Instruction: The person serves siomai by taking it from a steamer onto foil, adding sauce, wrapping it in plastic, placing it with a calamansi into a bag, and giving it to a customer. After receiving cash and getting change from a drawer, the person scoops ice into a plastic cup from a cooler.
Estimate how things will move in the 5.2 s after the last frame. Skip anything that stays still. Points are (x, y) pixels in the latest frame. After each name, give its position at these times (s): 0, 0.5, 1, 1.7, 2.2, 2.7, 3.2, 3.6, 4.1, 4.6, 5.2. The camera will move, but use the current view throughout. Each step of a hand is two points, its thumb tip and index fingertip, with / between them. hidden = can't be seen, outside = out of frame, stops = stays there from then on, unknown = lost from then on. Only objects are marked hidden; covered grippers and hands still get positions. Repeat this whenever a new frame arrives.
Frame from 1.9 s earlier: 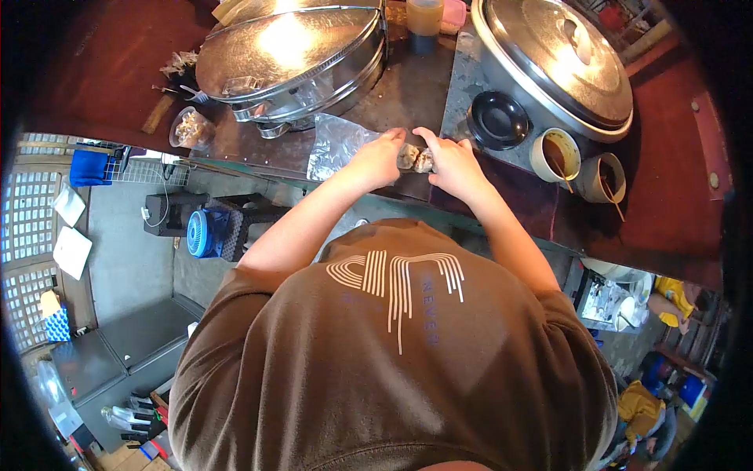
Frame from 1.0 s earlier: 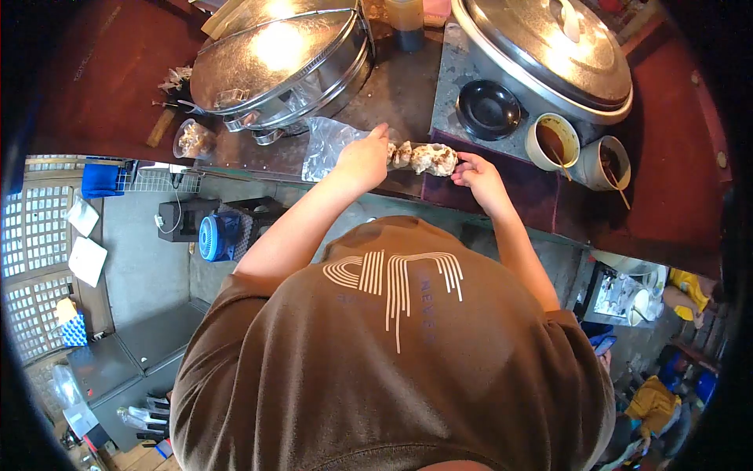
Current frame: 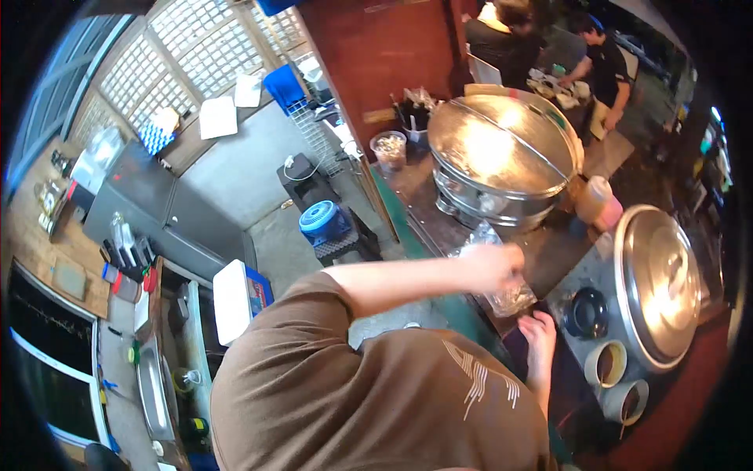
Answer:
blue plastic bag: hidden hidden (260, 8) (354, 179) (407, 254) (436, 275) (436, 309) (424, 303) (400, 273) (381, 240) (367, 256)
left hand: (508, 279)/(511, 267) (302, 3)/outside outside (396, 247)/(402, 243) (410, 250)/(410, 227) (425, 265)/(444, 259) (435, 300)/(436, 308) (442, 300)/(439, 299) (428, 262)/(434, 254) (367, 235)/(382, 217) (331, 248)/(338, 243)
right hand: (534, 321)/(535, 312) (527, 308)/(527, 303) (483, 288)/(482, 284) (433, 241)/(410, 241) (449, 268)/(440, 271) (494, 295)/(488, 292) (508, 343)/(502, 337) (463, 337)/(480, 349) (429, 329)/(459, 323) (432, 284)/(425, 274) (424, 283)/(434, 261)

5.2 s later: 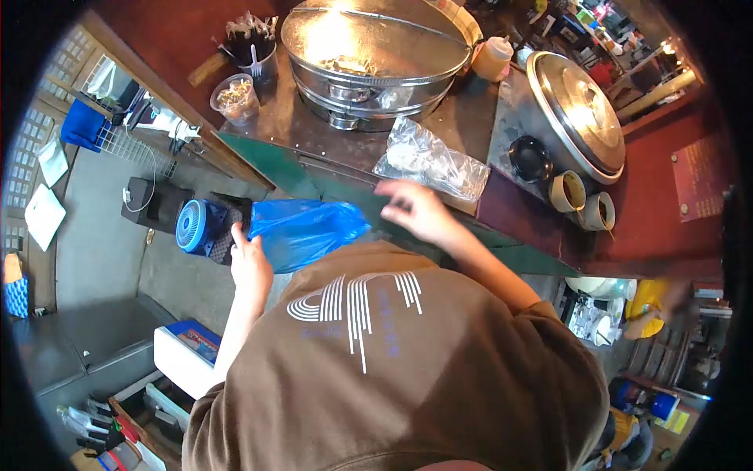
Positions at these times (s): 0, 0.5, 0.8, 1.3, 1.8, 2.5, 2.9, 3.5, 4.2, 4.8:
siomai in clear plastic wrap: (432, 162) (418, 156) (428, 156) (488, 91) (436, 123) (458, 163) (462, 158) hidden hidden hidden
blue plastic bag: (306, 231) (295, 254) (345, 215) (472, 183) (475, 169) (472, 160) (472, 162) (465, 151) stops
dark soy sauce packet: hidden hidden hidden hidden hidden hidden hidden hidden (239, 32) (209, 16)
left hand: (254, 253)/(257, 241) (269, 241)/(267, 228) (316, 229)/(312, 188) (461, 175)/(457, 141) (445, 157)/(448, 148) (443, 167)/(441, 140) (432, 149)/(432, 136) (240, 84)/(237, 86) (232, 81)/(232, 78) (214, 72)/(215, 72)
right hand: (391, 217)/(385, 188) (433, 177)/(430, 152) (444, 176)/(442, 152) (519, 121)/(512, 91) (464, 146)/(457, 119) (467, 175)/(460, 157) (534, 168)/(527, 159) (244, 110)/(241, 104) (231, 48)/(237, 45) (209, 17)/(212, 12)

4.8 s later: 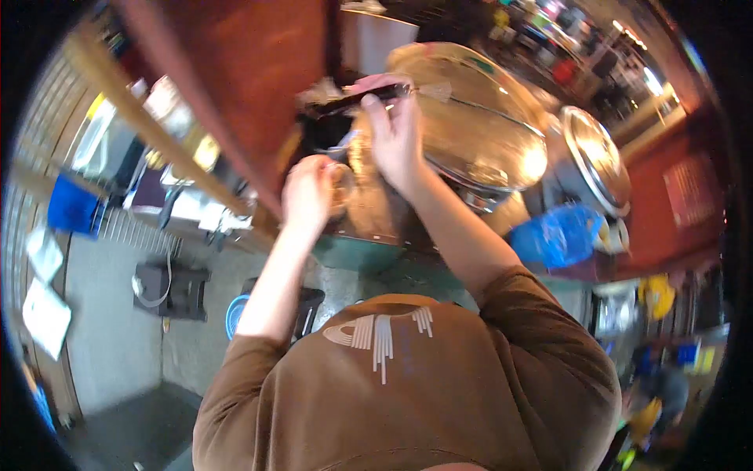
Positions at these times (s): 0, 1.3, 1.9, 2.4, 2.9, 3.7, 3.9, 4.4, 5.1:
left hand: (331, 169)/(328, 167) (555, 246)/(551, 236) outside outside outside outside outside outside outside
right hand: (367, 98)/(371, 90) (547, 236)/(536, 223) (399, 419)/(390, 415) (311, 415)/(311, 411) (251, 459)/(251, 461) outside outside outside outside

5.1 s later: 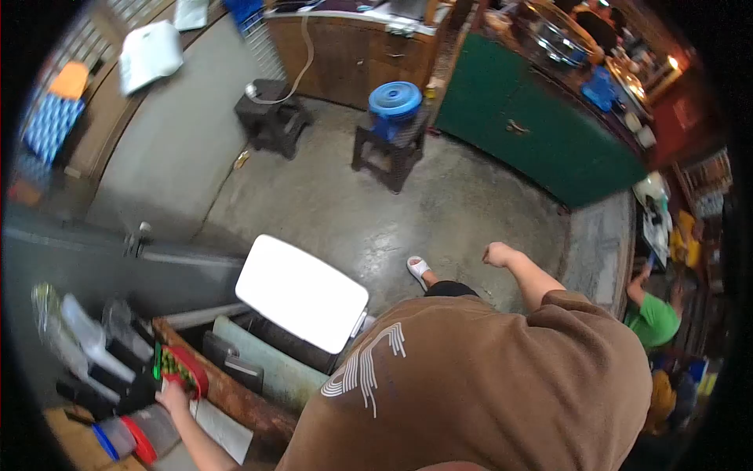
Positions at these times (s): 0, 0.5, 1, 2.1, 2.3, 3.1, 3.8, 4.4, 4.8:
blue plastic bag: (599, 89) (599, 89) (599, 89) (598, 90) (602, 87) (625, 87) (664, 194) (662, 229) (662, 230)
small green calamansi: hidden (399, 158) (609, 81) hidden hidden hidden hidden hidden hidden
left hand: (186, 392)/(174, 386) (398, 168)/(394, 156) (609, 82)/(609, 78) (603, 78)/(604, 70) (609, 69)/(609, 64) (630, 71)/(631, 68) (656, 132)/(657, 133) (669, 163)/(669, 163) (665, 160)/(665, 160)
right hand: (485, 262)/(485, 260) (564, 220)/(562, 219) (606, 168)/(604, 166) (616, 85)/(617, 80) (624, 81)/(623, 75) (645, 82)/(646, 81) (680, 189)/(682, 188) (678, 228)/(679, 228) (679, 228)/(680, 228)

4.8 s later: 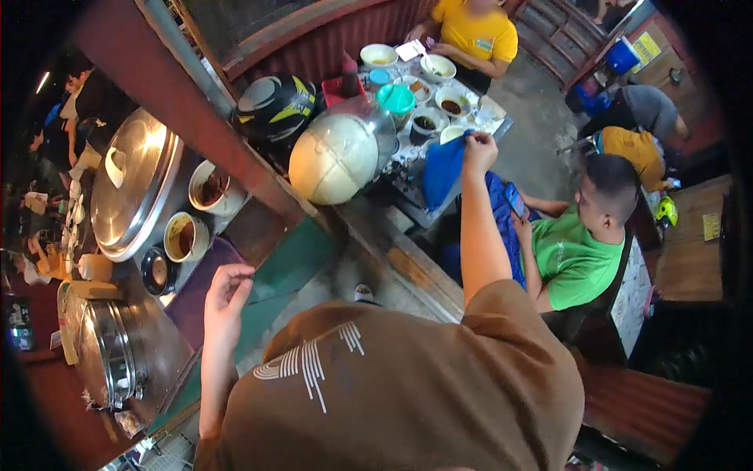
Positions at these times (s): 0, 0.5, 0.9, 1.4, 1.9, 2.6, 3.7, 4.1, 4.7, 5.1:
purple 100-peso bill: (411, 51) (411, 51) (515, 102) (520, 120) (232, 383) (219, 438) (238, 301) stops
green cabinet door: (256, 312) (256, 312) (256, 312) (256, 312) (237, 336) (252, 336) (282, 317) (278, 329) (279, 323) (286, 332)
left hand: (249, 284)/(251, 275) (250, 279)/(251, 270) (250, 282)/(251, 274) (184, 385)/(175, 387) (187, 406)/(170, 401) (199, 436)/(192, 426) (231, 310)/(231, 304) (232, 303)/(232, 299) (223, 303)/(220, 297) (207, 324)/(205, 319)
right hand: (470, 137)/(472, 136) (472, 136)/(477, 132) (496, 103)/(508, 108) (503, 118)/(511, 121) (237, 397)/(229, 396) (217, 445)/(212, 444) (231, 420)/(221, 413) (228, 420)/(221, 413) (227, 419)/(218, 412) (221, 416)/(215, 411)

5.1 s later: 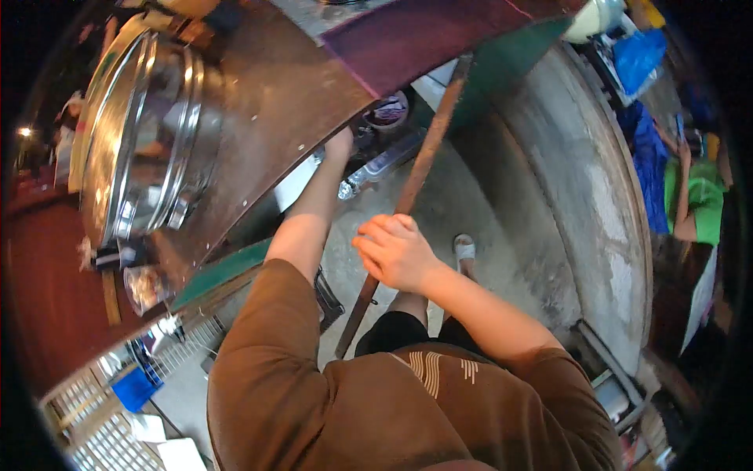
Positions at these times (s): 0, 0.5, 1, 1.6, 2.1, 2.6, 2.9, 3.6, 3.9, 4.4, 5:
green cabinet door: (418, 183) (412, 160) (376, 157) stops
orange peso bill: hidden (271, 367) outside (240, 449) (199, 390) (178, 359) (192, 341) (207, 330) stops
wooden drawer: hidden hidden (198, 312) (198, 312) (204, 307) (206, 328) stops
left hand: (350, 116)/(342, 114) (277, 398)/(268, 396) outside (230, 451)/(232, 450) (192, 393)/(194, 393) (172, 363)/(173, 362) (188, 346)/(187, 343) (199, 313)/(199, 310) (202, 307)/(204, 303) (206, 304)/(205, 301) (213, 305)/(209, 300)
right hand: (364, 258)/(358, 244) (313, 367)/(272, 350) outside (211, 386)/(213, 386) (205, 303)/(205, 303) (222, 331)/(219, 336) stops

